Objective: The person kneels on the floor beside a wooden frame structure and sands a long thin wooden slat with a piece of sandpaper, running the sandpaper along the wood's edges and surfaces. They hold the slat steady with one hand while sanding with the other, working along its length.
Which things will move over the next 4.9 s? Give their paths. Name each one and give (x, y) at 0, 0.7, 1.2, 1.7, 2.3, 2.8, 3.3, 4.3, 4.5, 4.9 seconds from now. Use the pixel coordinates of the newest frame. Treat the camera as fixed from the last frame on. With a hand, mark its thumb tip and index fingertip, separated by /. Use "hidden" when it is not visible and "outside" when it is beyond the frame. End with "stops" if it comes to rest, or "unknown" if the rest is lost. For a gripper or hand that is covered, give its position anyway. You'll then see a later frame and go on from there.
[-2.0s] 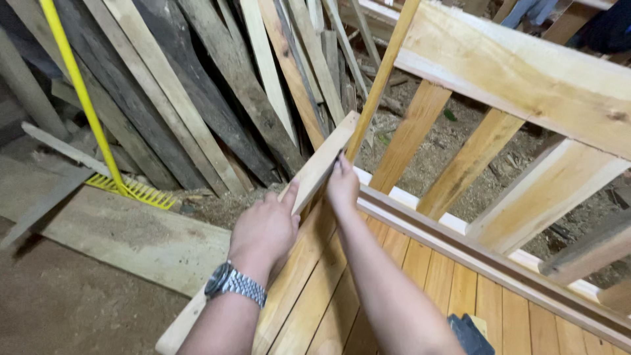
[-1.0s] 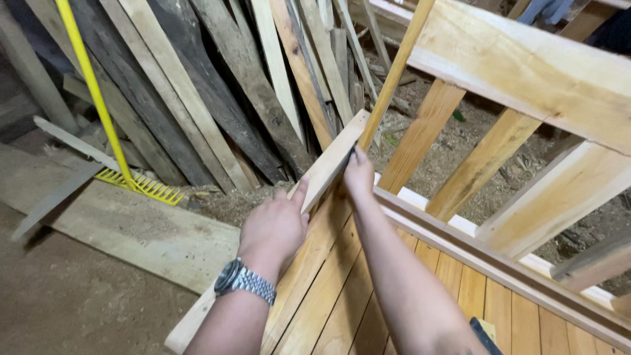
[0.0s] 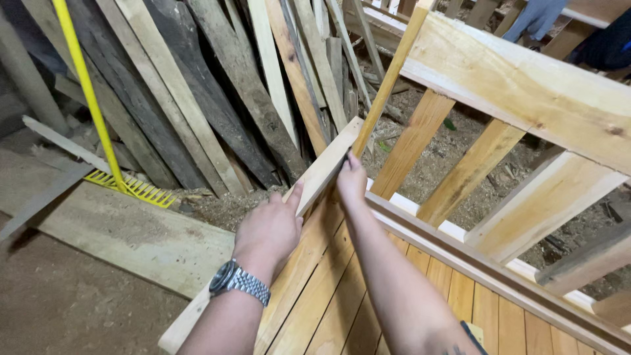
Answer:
small folded dark sandpaper piece: (348, 155) (339, 166) (337, 168) (341, 167) (341, 165) (338, 169) (330, 179) (321, 188) (331, 173) (336, 169)
right hand: (346, 160)/(348, 149) (336, 168)/(341, 159) (330, 175)/(340, 161) (337, 179)/(350, 157) (337, 177)/(350, 152) (327, 180)/(347, 154) (320, 193)/(340, 161) (315, 204)/(332, 168) (323, 188)/(340, 160) (325, 182)/(342, 152)

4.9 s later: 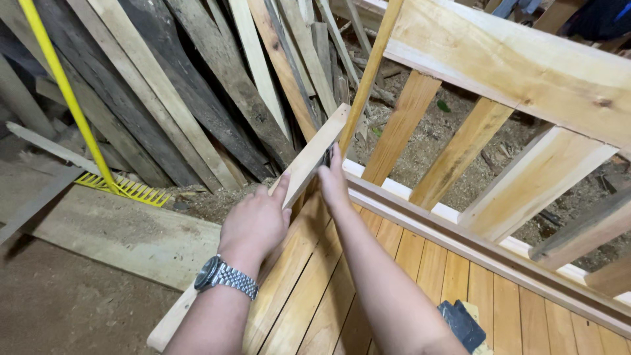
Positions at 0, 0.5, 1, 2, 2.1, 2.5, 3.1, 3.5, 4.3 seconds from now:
small folded dark sandpaper piece: (328, 157) (326, 160) (328, 157) (322, 164) (316, 176) (331, 150) (335, 153) (330, 158) (325, 164)
right hand: (318, 171)/(334, 140) (319, 173)/(332, 142) (319, 167)/(333, 134) (314, 177)/(330, 146) (309, 192)/(324, 161) (325, 150)/(334, 136) (336, 165)/(344, 136) (331, 172)/(341, 140) (321, 177)/(336, 147)

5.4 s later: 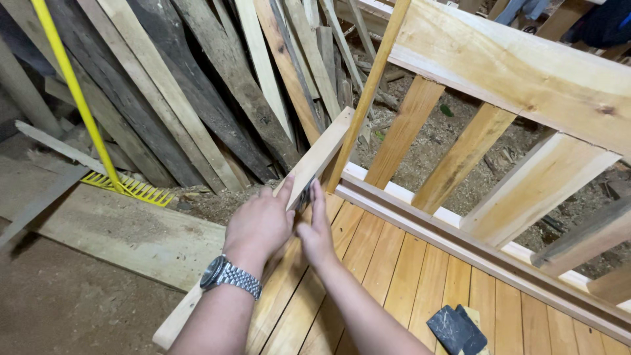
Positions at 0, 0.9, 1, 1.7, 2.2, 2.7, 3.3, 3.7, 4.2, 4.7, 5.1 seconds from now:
small folded dark sandpaper piece: (308, 194) (310, 190) (311, 191) (308, 193) (311, 192) (314, 189) (316, 188) (323, 180) (323, 181) (327, 177) (333, 165)
left hand: (293, 214)/(289, 172) (295, 213)/(290, 173) (295, 211)/(290, 173) (298, 207)/(292, 174) (298, 207)/(292, 173) (297, 208)/(291, 175) (298, 208)/(292, 173) (299, 208)/(294, 175) stops
right hand: (305, 222)/(320, 175) (306, 212)/(322, 168) (305, 221)/(319, 176) (303, 217)/(322, 169) (306, 212)/(323, 172) (310, 209)/(322, 169) (311, 210)/(327, 174) (316, 197)/(331, 164) (318, 199)/(331, 163) (323, 197)/(335, 157) (323, 183)/(338, 146)

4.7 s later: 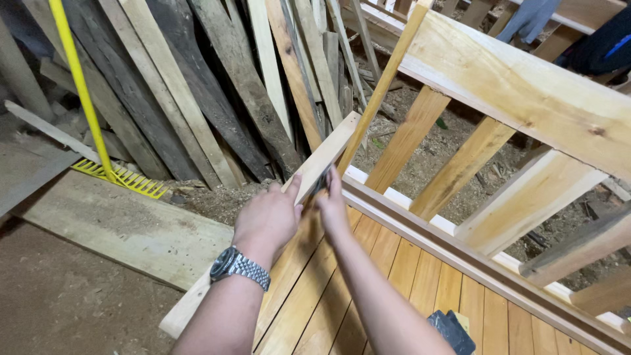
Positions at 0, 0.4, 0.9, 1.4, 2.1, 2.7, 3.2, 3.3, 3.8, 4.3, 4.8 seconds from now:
small folded dark sandpaper piece: (324, 179) (332, 168) (310, 194) (307, 192) (313, 185) (317, 174) (316, 180) (312, 185) (309, 188) (309, 181) (318, 174)
left hand: (298, 209)/(295, 176) (301, 206)/(297, 172) (301, 204)/(296, 172) (271, 232)/(272, 195) (287, 218)/(288, 185) (284, 216)/(286, 181) (278, 208)/(289, 185) (277, 211)/(289, 183) (271, 215)/(282, 189) (271, 221)/(280, 188) (278, 225)/(278, 190)
right hand: (320, 199)/(333, 160) (321, 185)/(337, 150) (305, 217)/(323, 178) (298, 208)/(319, 167) (306, 201)/(320, 171) (308, 179)/(325, 162) (304, 181)/(316, 165) (303, 179)/(319, 167) (295, 184)/(315, 168) (293, 180)/(317, 165) (299, 179)/(319, 159)

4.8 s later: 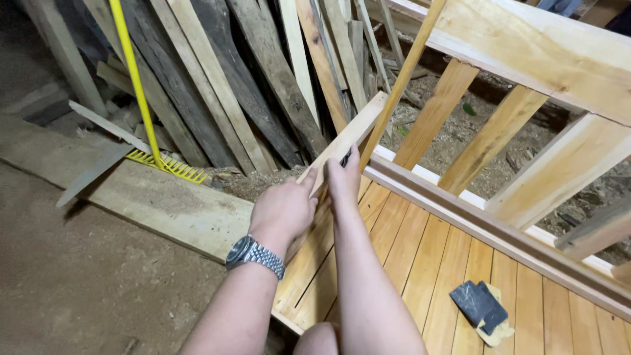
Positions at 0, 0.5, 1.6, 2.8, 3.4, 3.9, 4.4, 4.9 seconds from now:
left hand: (312, 202)/(310, 170) (316, 200)/(315, 166) (307, 191)/(317, 158) (308, 194)/(316, 160) (312, 194)/(318, 160) (311, 196)/(313, 161) stops
right hand: (328, 162)/(347, 143) (334, 158)/(344, 141) (331, 151)/(355, 139) (331, 153)/(351, 140) (331, 152)/(355, 139) (330, 152)/(351, 139) stops

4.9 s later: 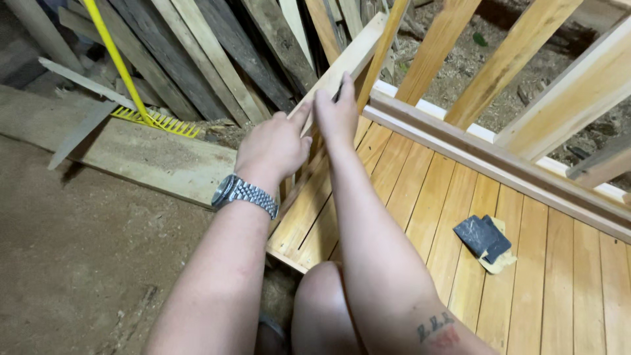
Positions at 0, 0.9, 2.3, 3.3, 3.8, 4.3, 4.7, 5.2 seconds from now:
small folded dark sandpaper piece: (337, 93) (334, 96) (335, 93) (335, 97) (334, 98) (335, 99) (330, 109) (336, 106)
right hand: (322, 90)/(350, 70) (320, 93)/(348, 72) (320, 89)/(344, 69) (319, 91)/(348, 65) (318, 96)/(345, 74) (320, 95)/(347, 75) (318, 99)/(350, 71) (325, 108)/(345, 88)

